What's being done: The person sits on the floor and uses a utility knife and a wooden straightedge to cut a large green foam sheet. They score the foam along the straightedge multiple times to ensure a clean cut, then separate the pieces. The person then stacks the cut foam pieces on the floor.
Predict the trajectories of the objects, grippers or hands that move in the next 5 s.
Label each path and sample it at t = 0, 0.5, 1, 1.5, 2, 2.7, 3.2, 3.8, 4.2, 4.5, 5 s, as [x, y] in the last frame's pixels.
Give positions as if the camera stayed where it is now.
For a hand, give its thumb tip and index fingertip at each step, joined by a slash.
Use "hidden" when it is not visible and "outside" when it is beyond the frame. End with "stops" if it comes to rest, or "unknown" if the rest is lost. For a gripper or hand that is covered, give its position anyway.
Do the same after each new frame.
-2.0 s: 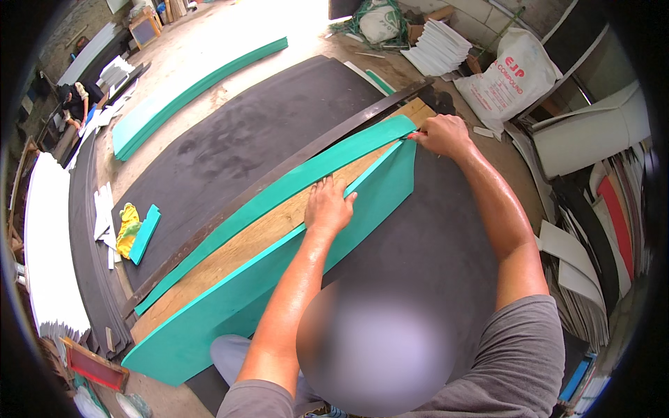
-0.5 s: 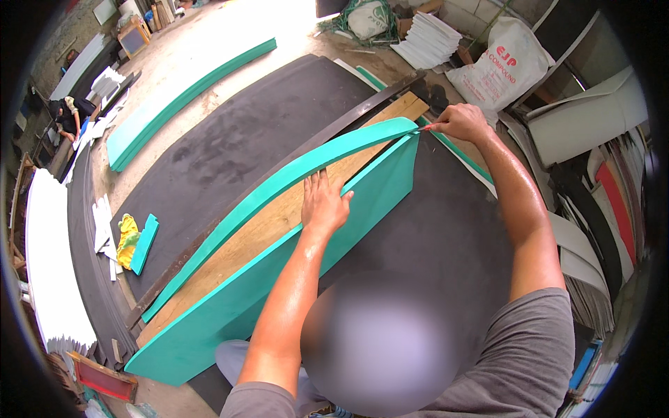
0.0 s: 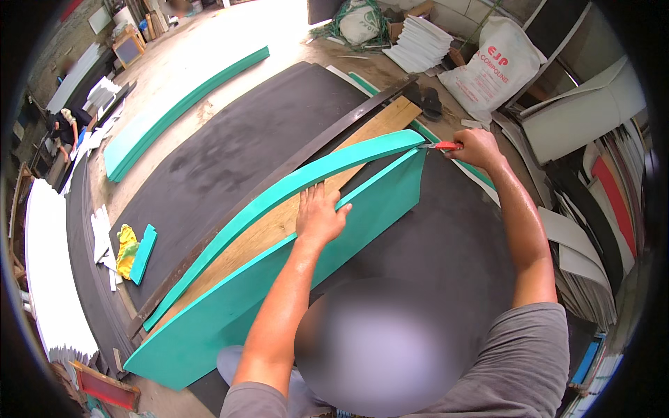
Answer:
wide green foam sheet: [263, 284] [286, 276] [267, 284] stops
long narrow green foam strip: [277, 191] [277, 191] [277, 191] [284, 202] [272, 189] [272, 181] [259, 186] [192, 216] [213, 225] [234, 210] [246, 219]
red utility knife: [445, 146] [397, 164] [403, 173] [406, 180] [395, 182] [408, 173] [473, 160] [329, 165] [393, 160] [306, 206] [286, 207]
left hand: [350, 205]/[336, 199] [321, 220]/[304, 216] [363, 183]/[358, 188] [351, 174]/[347, 195] [314, 177]/[319, 183] [316, 174]/[314, 173] [307, 172]/[307, 172] [292, 186]/[295, 186] [222, 247]/[231, 250] [264, 241]/[255, 257] [269, 244]/[254, 242]
right hand: [448, 153]/[459, 147] [406, 168]/[406, 161] [407, 178]/[414, 174] [407, 183]/[413, 180] [400, 186]/[404, 181] [411, 175]/[414, 173] [471, 163]/[477, 161] [334, 173]/[339, 163] [395, 167]/[395, 163] [314, 210]/[313, 199] [295, 211]/[290, 200]

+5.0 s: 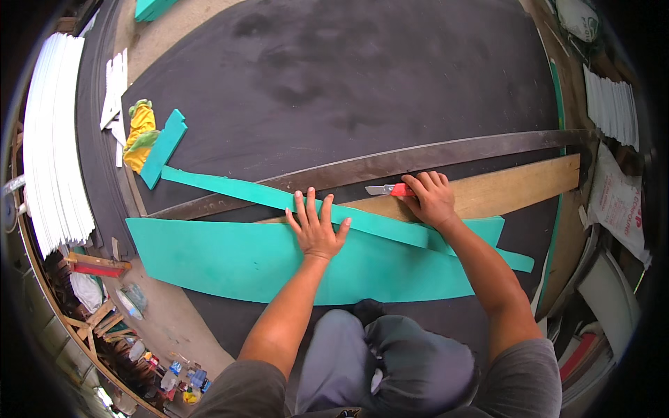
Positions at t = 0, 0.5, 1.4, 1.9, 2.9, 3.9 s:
long narrow green foam strip: [347, 216] [343, 223] [349, 210] [457, 219] [556, 287] [545, 249]
red utility knife: [397, 189] [393, 194] [381, 181] [404, 177] stops
left hand: [349, 217]/[327, 196] [359, 231]/[330, 203] [353, 223]/[316, 195] [476, 245]/[473, 227] [528, 270]/[545, 256] [530, 277]/[537, 259]
right hand: [402, 194]/[405, 177] [398, 201]/[406, 185] [392, 191]/[388, 175] [487, 258]/[495, 229] [531, 329]/[547, 320] [533, 262]/[547, 248]

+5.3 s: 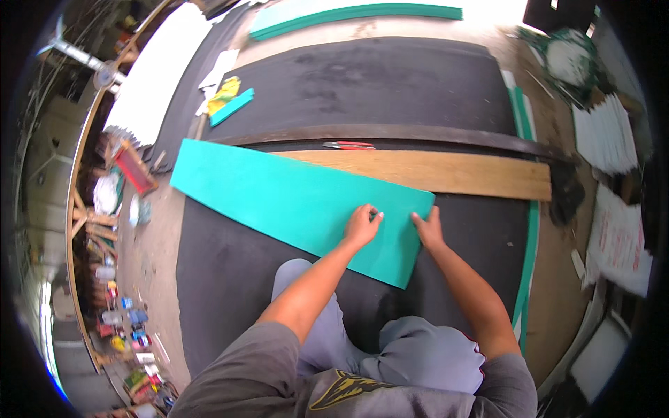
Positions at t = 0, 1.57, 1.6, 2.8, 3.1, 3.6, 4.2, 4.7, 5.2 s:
wide green foam sheet: [298, 204] [328, 115] [328, 117] outside outside [361, 16] [335, 14] [339, 14] [341, 15]
left hand: [382, 217]/[374, 213] [269, 127]/[273, 124] [268, 127]/[272, 126] [275, 2]/outside [299, 10]/outside [314, 38]/[320, 22] stops
right hand: [414, 212]/[426, 203] [402, 112]/[400, 103] [402, 112]/[398, 104] outside outside [382, 19]/[370, 11] [380, 25]/[372, 13] [372, 27]/[367, 13] [361, 24]/[362, 13]

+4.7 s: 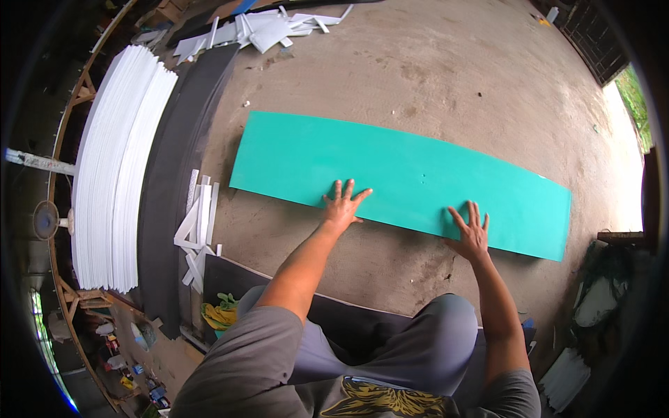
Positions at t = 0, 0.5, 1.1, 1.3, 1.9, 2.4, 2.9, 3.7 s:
wide green foam sheet: [406, 180] [407, 181] [405, 178] [394, 178] [406, 179] [395, 176] [389, 176] [383, 175]
left hand: [361, 224]/[370, 187] [358, 221]/[370, 184] [349, 209]/[370, 185] [354, 213]/[369, 185] [371, 226]/[373, 186] stops
right hand: [446, 243]/[451, 207] [435, 238]/[444, 203] [419, 164]/[438, 139] [421, 163]/[437, 140] [436, 241]/[449, 201] [422, 175]/[441, 141] [421, 159]/[438, 142] [423, 161]/[421, 135]

